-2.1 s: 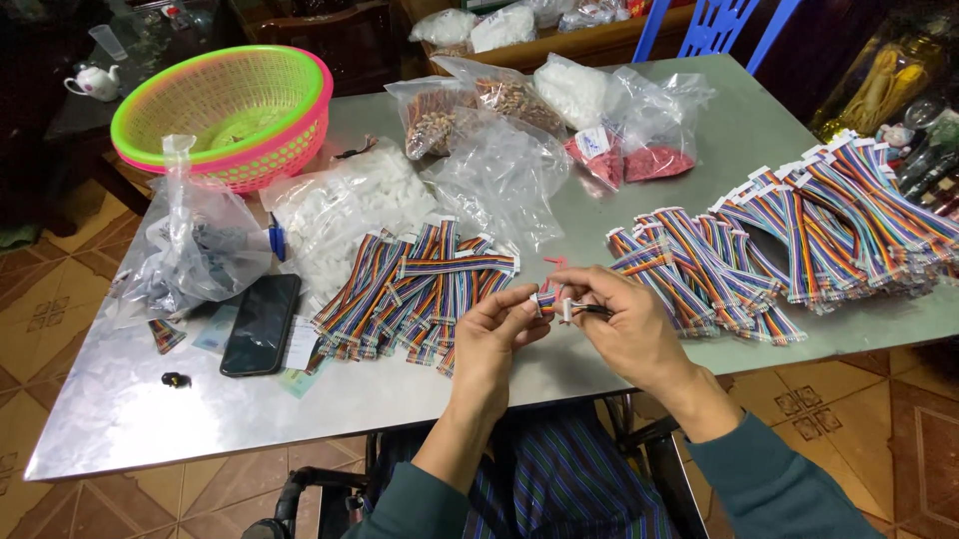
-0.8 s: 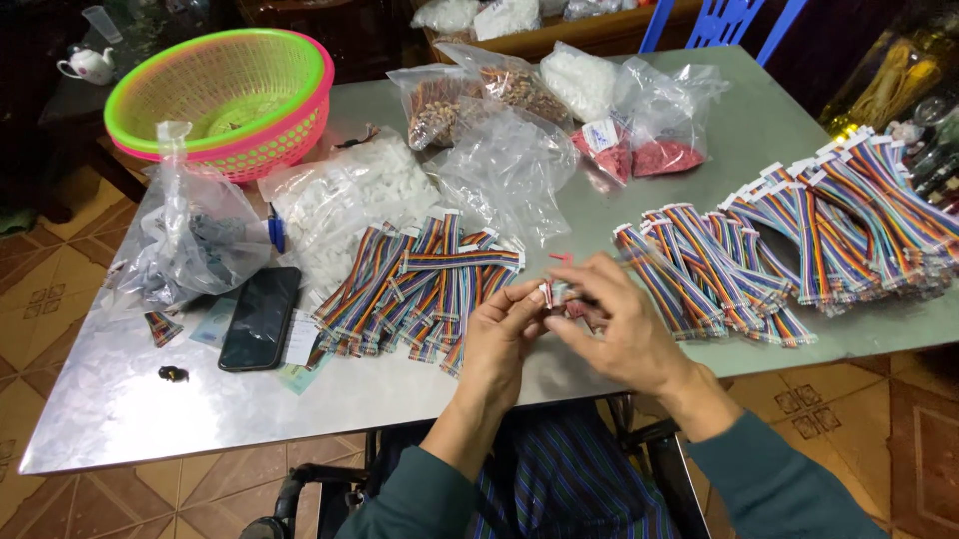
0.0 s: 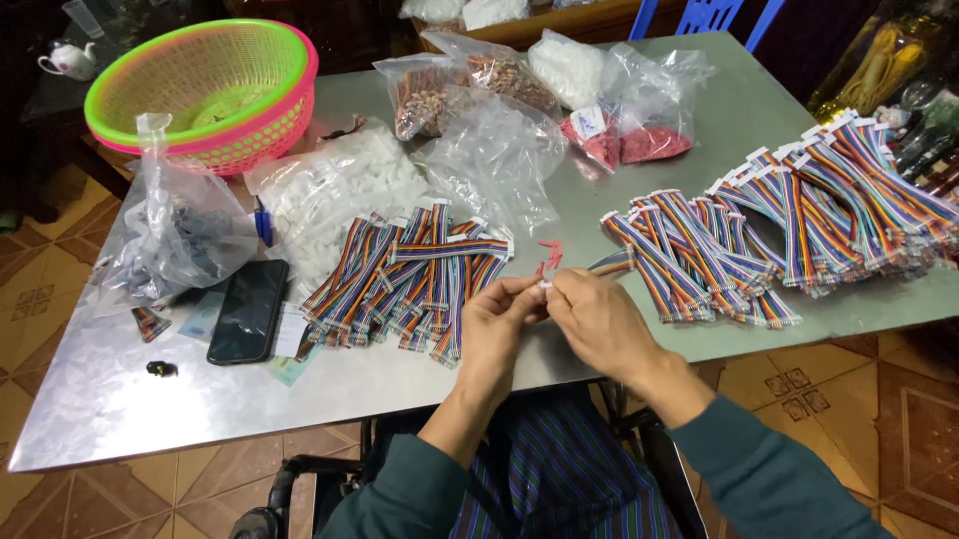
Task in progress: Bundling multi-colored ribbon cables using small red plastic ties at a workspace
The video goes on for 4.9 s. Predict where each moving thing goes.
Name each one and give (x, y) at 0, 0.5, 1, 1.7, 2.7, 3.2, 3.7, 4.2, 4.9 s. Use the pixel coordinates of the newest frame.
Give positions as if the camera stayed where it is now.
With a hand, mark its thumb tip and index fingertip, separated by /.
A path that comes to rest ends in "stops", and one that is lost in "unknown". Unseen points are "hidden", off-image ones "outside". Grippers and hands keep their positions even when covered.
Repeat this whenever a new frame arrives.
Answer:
white connector tool with black wires: hidden hidden (639, 231) (596, 274) (579, 281) (565, 298) (547, 292) (575, 275) (563, 284)
rainbow ribbon cable: (596, 269) (593, 266) (623, 240) hidden hidden hidden hidden hidden hidden
rainbow ribbon cable: (451, 249) (451, 249) (490, 246) (498, 239) (551, 273) (605, 259) (556, 285) (557, 272) (560, 275)
left hand: (542, 288)/(542, 277) (534, 286)/(531, 276) (499, 257)/(498, 230) (488, 247)/(497, 239) (527, 276)/(524, 258) (534, 280)/(533, 265) (534, 279)/(533, 268) (529, 277)/(530, 268) (524, 275)/(528, 267)
right hand: (548, 290)/(568, 307) (544, 296)/(557, 306) (626, 254)/(636, 221) (603, 281)/(595, 273) (548, 282)/(538, 270) (556, 290)/(541, 262) (535, 308)/(519, 270) (557, 279)/(555, 265) (537, 281)/(545, 261)

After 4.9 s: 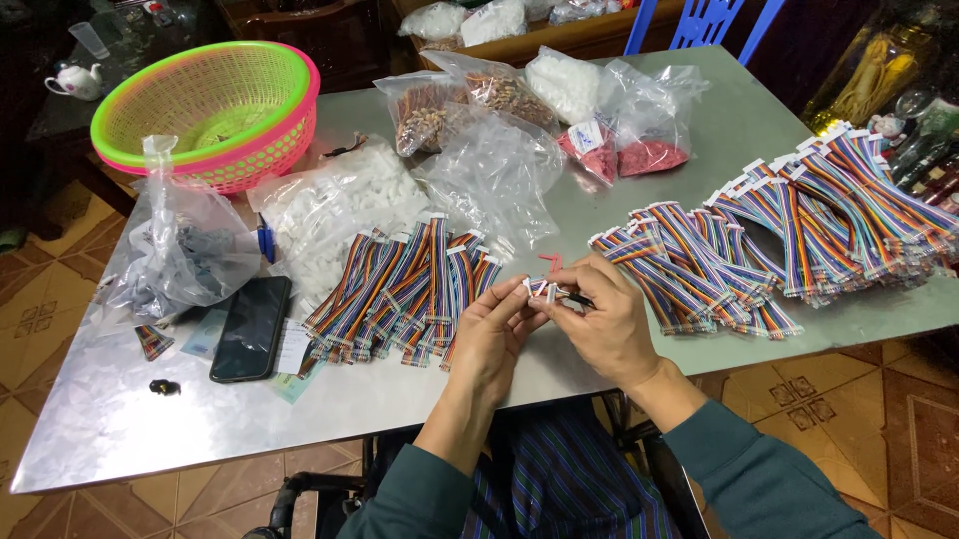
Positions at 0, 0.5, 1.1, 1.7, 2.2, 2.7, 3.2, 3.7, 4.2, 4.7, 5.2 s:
white connector tool with black wires: (563, 296) (558, 302) (543, 312) (549, 298) (560, 287) (572, 274) (628, 254) (585, 279) (599, 276) (614, 272) (590, 289)
rainbow ribbon cable: (560, 287) (596, 284) (602, 291) (601, 281) (598, 272) (559, 286) hidden hidden hidden hidden hidden
rainbow ribbon cable: hidden hidden hidden hidden hidden hidden (428, 242) (404, 184) (588, 270) (569, 220) (604, 267)
left hand: (525, 287)/(528, 279) (529, 291)/(534, 282) (529, 290)/(533, 281) (537, 294)/(536, 283) (538, 293)/(538, 282) (519, 292)/(520, 279) (449, 231)/(430, 214) (399, 173)/(412, 160) (529, 296)/(528, 279) (517, 277)/(510, 263) (539, 288)/(539, 272)
right hand: (538, 294)/(545, 274) (542, 304)/(536, 280) (542, 312)/(524, 283) (551, 299)/(564, 314) (552, 295)/(567, 312) (553, 301)/(565, 268) (621, 263)/(617, 249) (589, 291)/(582, 275) (575, 292)/(571, 285) (615, 279)/(594, 263) (582, 294)/(556, 274)

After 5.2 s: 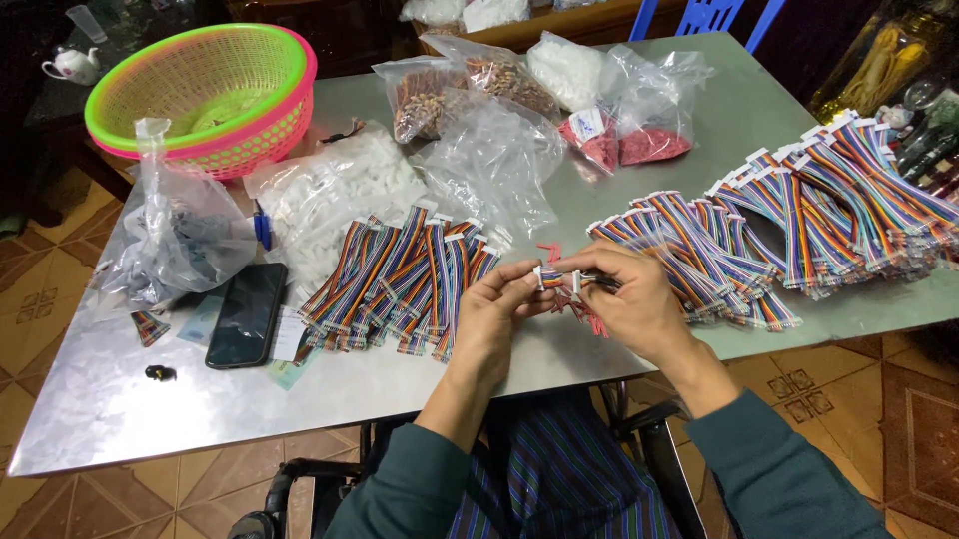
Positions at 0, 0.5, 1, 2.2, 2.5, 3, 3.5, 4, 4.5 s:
white connector tool with black wires: (587, 280) (560, 297) (570, 279) hidden hidden (599, 267) (598, 266) (610, 250) (572, 285)
rainbow ribbon cable: hidden hidden hidden hidden hidden (440, 234) (461, 233) (524, 214) (548, 287)
left hand: (537, 279)/(537, 263) (535, 278)/(537, 266) (536, 276)/(537, 267) (531, 280)/(529, 269) (517, 259)/(497, 245) (460, 255)/(447, 232) (476, 210)/(472, 197) (473, 260)/(463, 230) (521, 289)/(523, 274)
right hand: (580, 285)/(554, 265) (557, 296)/(544, 273) (555, 283)/(558, 282) (551, 290)/(553, 294) (585, 271)/(593, 262) (590, 284)/(586, 271) (596, 280)/(590, 262) (612, 260)/(592, 240) (541, 290)/(535, 271)

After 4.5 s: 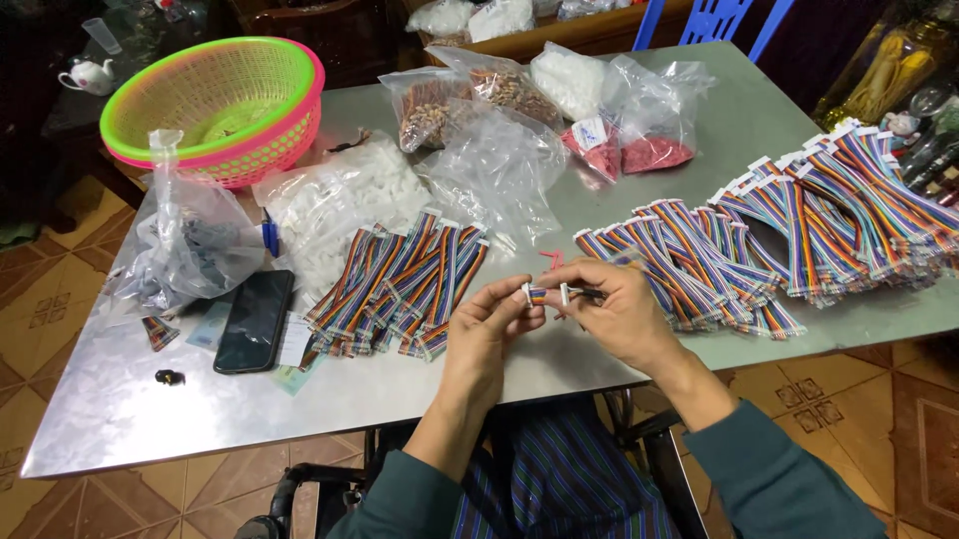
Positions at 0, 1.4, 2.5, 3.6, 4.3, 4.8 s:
white connector tool with black wires: (575, 293) hidden (638, 257) hidden (572, 297) (554, 309)
rainbow ribbon cable: (551, 295) (595, 271) (614, 249) hidden hidden hidden
rainbow ribbon cable: (435, 338) (435, 338) (509, 287) (508, 246) (543, 289) (600, 267)
left hand: (525, 297)/(527, 281) (541, 298)/(540, 287) (518, 303)/(510, 268) (488, 259)/(517, 248) (506, 291)/(504, 276) (523, 292)/(522, 277)
right hand: (544, 298)/(538, 279) (542, 303)/(562, 320) (624, 277)/(639, 261) (591, 293)/(588, 278) (546, 296)/(532, 283) (550, 304)/(536, 273)

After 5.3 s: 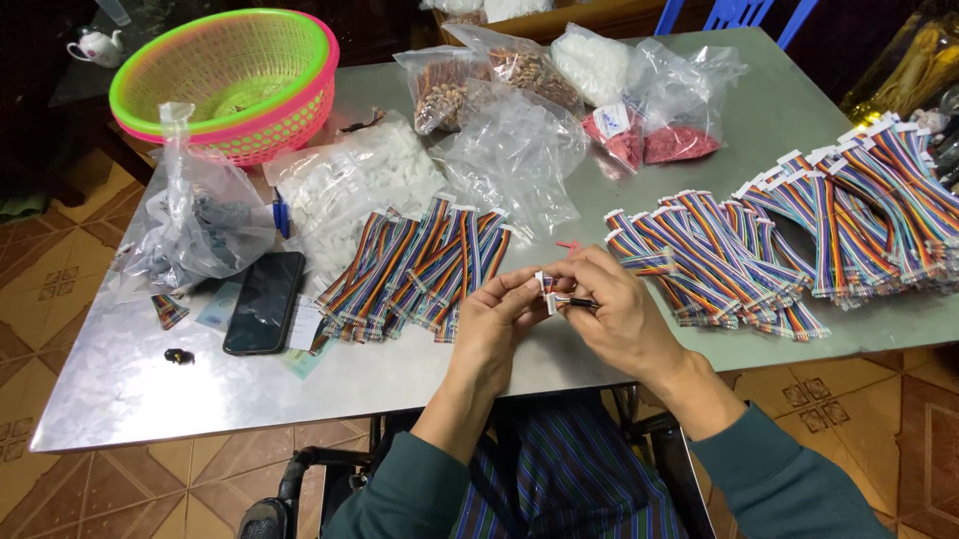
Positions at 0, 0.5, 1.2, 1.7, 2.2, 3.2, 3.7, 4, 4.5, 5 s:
white connector tool with black wires: (563, 302) (572, 293) (565, 301) (553, 309) (561, 298) (577, 276) (640, 253) (615, 272) (621, 263) (635, 251)
rainbow ribbon cable: (617, 268) (616, 266) (616, 268) (610, 291) (613, 277) (562, 279) hidden hidden hidden hidden
rainbow ribbon cable: hidden hidden hidden hidden hidden hidden hidden hidden (462, 227) (470, 180)
left hand: (538, 282)/(539, 270) (535, 282)/(535, 270) (537, 281)/(536, 271) (539, 281)/(544, 271) (546, 288)/(545, 275) (534, 273)/(532, 260) (469, 292)/(483, 281) (476, 250)/(467, 223) (482, 228)/(477, 218) (427, 163)/(453, 136)
right hand: (559, 296)/(544, 274) (570, 295)/(555, 259) (559, 292)/(545, 270) (554, 300)/(534, 278) (558, 292)/(573, 311) (573, 293)/(577, 279) (634, 267)/(634, 250) (615, 284)/(613, 276) (611, 275)/(608, 264) (635, 259)/(620, 236)

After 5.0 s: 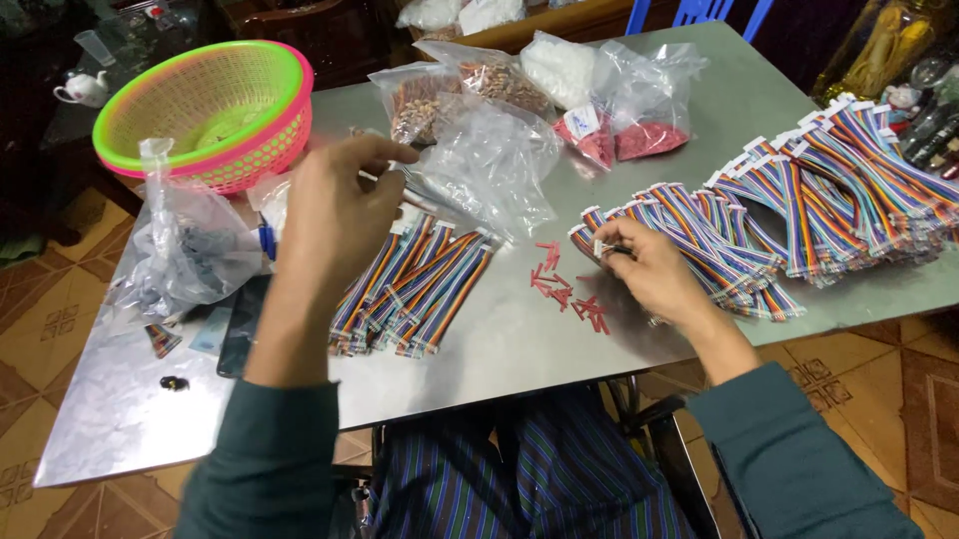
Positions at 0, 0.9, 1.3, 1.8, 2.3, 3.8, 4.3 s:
white connector tool with black wires: (608, 250) (548, 293) (533, 307) (542, 287) hidden (582, 276) (600, 247)
rainbow ribbon cable: (435, 195) (578, 270) (581, 272) (581, 270) (582, 272) hidden hidden
rainbow ribbon cable: hidden hidden hidden hidden hidden (470, 251) (392, 252)
left hand: (391, 182)/(414, 154) (505, 296)/(505, 278) (512, 292)/(513, 278) (509, 291)/(509, 280) (524, 297)/(523, 285) (476, 241)/(477, 230) (366, 171)/(376, 148)
right hand: (609, 257)/(593, 237) (541, 291)/(519, 266) (523, 302)/(511, 285) (531, 297)/(529, 287) (529, 299)/(544, 313) (593, 286)/(591, 277) (604, 262)/(590, 245)

